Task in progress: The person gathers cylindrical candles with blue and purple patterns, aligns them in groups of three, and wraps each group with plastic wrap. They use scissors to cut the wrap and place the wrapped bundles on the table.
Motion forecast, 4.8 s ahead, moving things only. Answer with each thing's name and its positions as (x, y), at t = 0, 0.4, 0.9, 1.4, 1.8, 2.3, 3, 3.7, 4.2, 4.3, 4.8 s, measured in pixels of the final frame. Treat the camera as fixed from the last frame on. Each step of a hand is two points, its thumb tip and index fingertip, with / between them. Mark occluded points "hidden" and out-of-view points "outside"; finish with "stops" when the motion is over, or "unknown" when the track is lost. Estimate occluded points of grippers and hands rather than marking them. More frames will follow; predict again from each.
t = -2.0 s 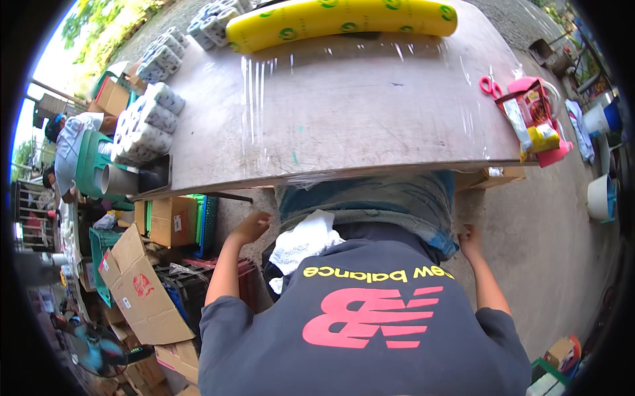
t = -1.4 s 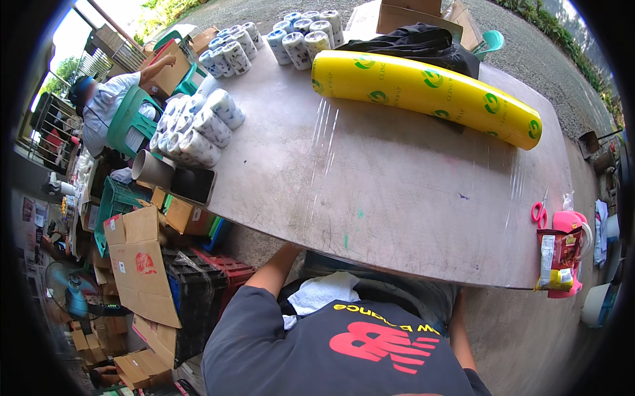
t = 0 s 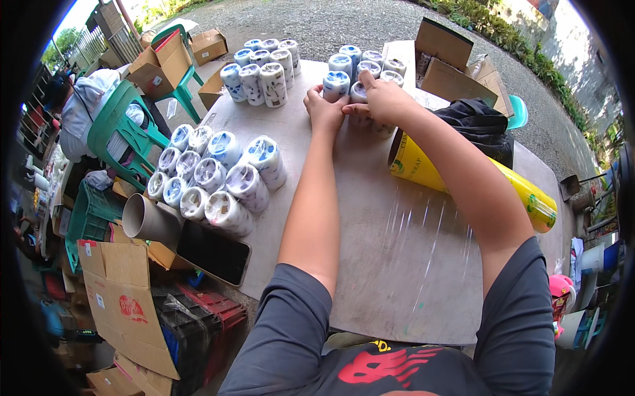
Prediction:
white candle with blue flecks: (335, 88) (320, 92) (290, 56) (498, 299) (494, 319) (496, 318) (503, 305) (494, 305) (498, 304) (499, 304) (493, 303)
white candle with purple flecks: (359, 103) (371, 81) (547, 292) (500, 320) (495, 329) (492, 332) (507, 312) (501, 309) (503, 311) (504, 311) (499, 325)
white candle with brown flecks: (383, 125) (383, 109) (525, 311) (498, 327) (496, 328) (495, 330) (519, 310) (511, 312) stops
red and yellow snack bag: (551, 318) (551, 318) (551, 318) (551, 318) (551, 318) (551, 318) (551, 318) (551, 318) (556, 314) (557, 303) (555, 287)
left hand: (347, 96)/(318, 87) (311, 80)/(296, 81) (290, 52)/(258, 52) (496, 288)/(491, 249) (487, 317)/(489, 284) (467, 349)/(511, 306) (495, 336)/(510, 314) (483, 347)/(511, 329) (483, 344)/(514, 326) stops
right hand: (345, 112)/(364, 82) (359, 97)/(371, 59) (539, 315)/(549, 262) (504, 331)/(495, 296) (497, 324)/(500, 295) (497, 315)/(496, 292) (511, 358)/(515, 345) (557, 347)/(565, 337) (558, 294)/(565, 286) (560, 277)/(569, 268) (546, 307)/(565, 284)

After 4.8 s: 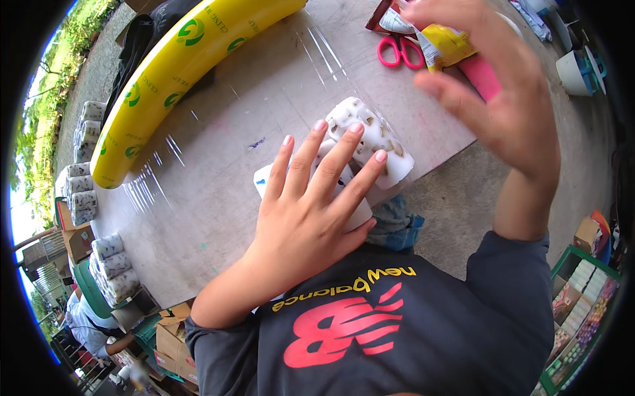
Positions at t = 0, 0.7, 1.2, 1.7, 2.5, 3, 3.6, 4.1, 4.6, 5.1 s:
white candle with blue flecks: (266, 181) (309, 199) (309, 197) (309, 199) (309, 208) stops
white candle with brown flecks: (370, 142) (386, 160) (384, 160) (386, 161) (384, 160) (396, 170) stops
white candle with purple flecks: hidden hidden hidden hidden hidden hidden (92, 133) (92, 133) (106, 117) (106, 135)
white candle with brown flecks: hidden hidden hidden hidden hidden hidden (101, 123) (101, 123) (119, 109) (116, 124)
left hand: (358, 226)/(385, 161) (337, 227)/(336, 142) (349, 228)/(312, 133) (352, 226)/(327, 151) (362, 245)/(299, 132) (296, 248)/(226, 171) (151, 242)/(116, 218) (169, 242)/(143, 234) (173, 246)/(146, 235) (172, 246)/(149, 233)
right hand: (426, 94)/(418, 16) (393, 197)/(368, 124) (389, 216)/(364, 117) (391, 207)/(367, 120) (387, 217)/(372, 113) (403, 220)/(413, 91) (262, 170)/(197, 75) (98, 135)/(85, 117) (101, 125)/(93, 101) (98, 146)/(92, 127)

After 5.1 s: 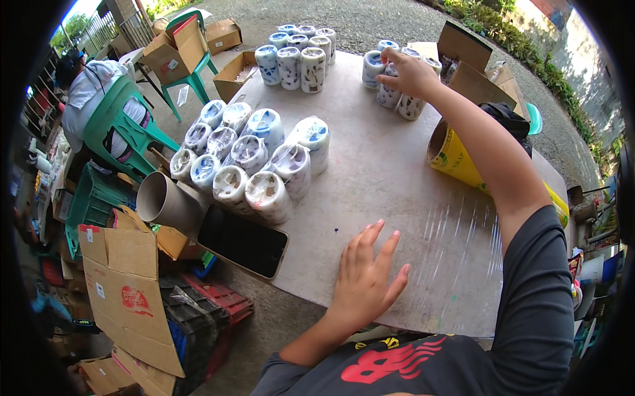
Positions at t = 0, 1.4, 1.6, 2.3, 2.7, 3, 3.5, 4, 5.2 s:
white candle with blue flecks: (372, 69) (332, 89) (308, 74) (316, 115) (385, 253) (399, 285) (410, 286) (424, 298) (420, 291)
white candle with purple flecks: (389, 89) (553, 272) (569, 300) (538, 314) (482, 303) (449, 307) (447, 312) (446, 314) (444, 307)
white candle with brown flecks: (411, 104) hidden hidden (524, 329) (487, 324) (466, 320) (468, 318) (467, 309) (464, 311)
left hand: (402, 268)/(395, 232) (384, 149)/(358, 105) (328, 95)/(306, 67) (369, 138)/(330, 105) (451, 263)/(436, 228) (447, 286)/(433, 256) (435, 305)/(431, 258) (424, 342)/(453, 297) (429, 337)/(447, 309)
right hand: (373, 80)/(384, 62) (536, 297)/(571, 256) (551, 324)/(588, 291) (528, 344)/(562, 287) (483, 317)/(488, 277) (453, 314)/(452, 276) (454, 304)/(458, 270) (447, 344)/(473, 304) (444, 343)/(476, 304)

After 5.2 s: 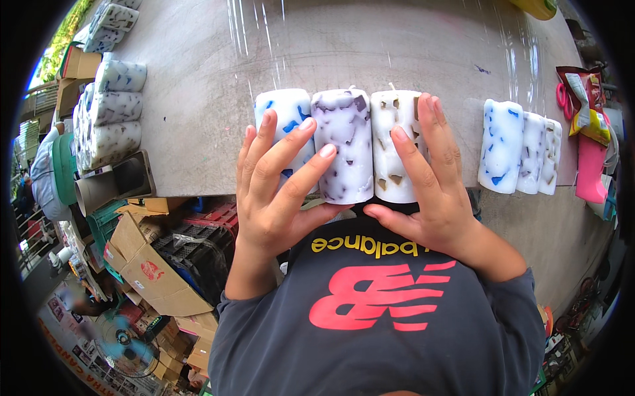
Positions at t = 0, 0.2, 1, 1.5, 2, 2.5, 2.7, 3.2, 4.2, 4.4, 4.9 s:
white candle with blue flecks: (285, 134) (287, 136) (282, 133) (279, 134) (278, 134) (278, 146) stops
white candle with purple flecks: (343, 147) (344, 146) (339, 145) (336, 141) stops
white candle with brown flecks: (397, 147) (397, 144) (391, 143) (389, 142) (389, 143) (387, 140) (390, 139) (388, 144) stops
left hand: (346, 200)/(332, 151) (347, 201)/(335, 156) (333, 195)/(319, 156) (333, 192)/(318, 160) (336, 197)/(303, 164) (327, 188)/(278, 134) (328, 189)/(277, 136) (324, 193)/(218, 127) (318, 189)/(216, 135) (318, 188)/(219, 133) (319, 190)/(213, 134)
right hand: (373, 209)/(388, 131) (368, 210)/(375, 137) (375, 197)/(367, 138) (369, 201)/(370, 135) (369, 205)/(378, 137) (368, 191)/(351, 140) (367, 191)/(355, 137) (363, 201)/(376, 125) (358, 202)/(363, 127) (353, 201)/(362, 123) (352, 192)/(368, 119)

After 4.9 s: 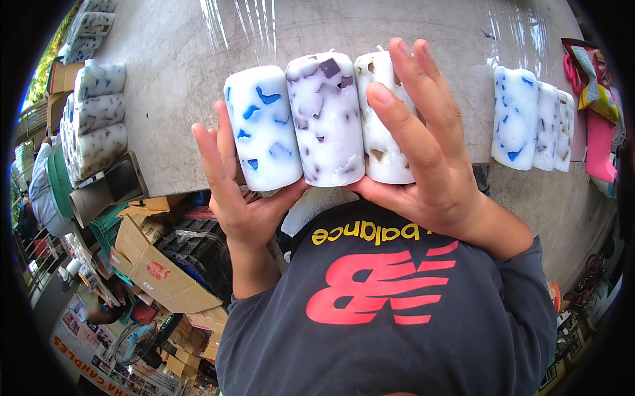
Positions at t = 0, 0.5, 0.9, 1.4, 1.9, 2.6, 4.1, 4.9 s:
white candle with blue flecks: (264, 128) (262, 128) (261, 128) (256, 130) (259, 125) (262, 126) (251, 126) (251, 122)
left hand: (317, 174)/(192, 125) (317, 175)/(185, 130) (317, 177)/(184, 133) (308, 176)/(176, 136) (280, 167)/(225, 130) (276, 166)/(230, 136) (279, 182)/(212, 148) (267, 187)/(199, 159)
right hand: (353, 174)/(367, 89) (358, 182)/(380, 86) unknown

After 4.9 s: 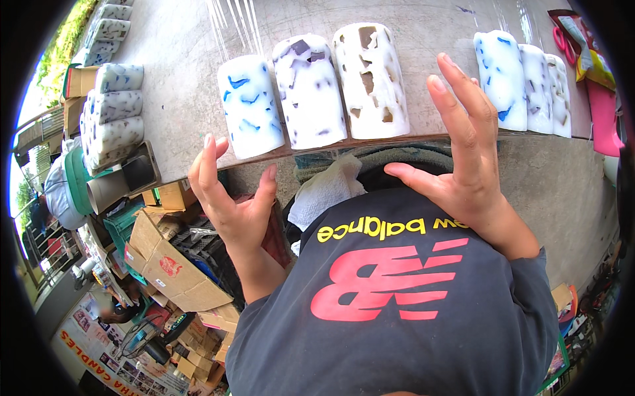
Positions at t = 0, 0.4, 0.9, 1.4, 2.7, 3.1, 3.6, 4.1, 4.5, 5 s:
white candle with blue flecks: (251, 106) (254, 105) (241, 102) (231, 93) (240, 111) (257, 108) stops
left hand: (267, 166)/(204, 137) (279, 142)/(209, 110) (222, 138)/(196, 103) (196, 125)/(197, 91) (229, 151)/(208, 131) (263, 151)/(233, 136) (242, 162)/(228, 134) (230, 167)/(220, 135) (223, 189)/(211, 171) (271, 158)/(273, 133)
right hand: (400, 166)/(428, 81) (407, 160)/(426, 86) (405, 155)/(409, 90) (413, 147)/(410, 87) (402, 153)/(398, 91) (409, 134)/(399, 89) (401, 138)/(403, 85) (402, 138)/(405, 83) (456, 212)/(523, 232) (531, 140)/(531, 123)

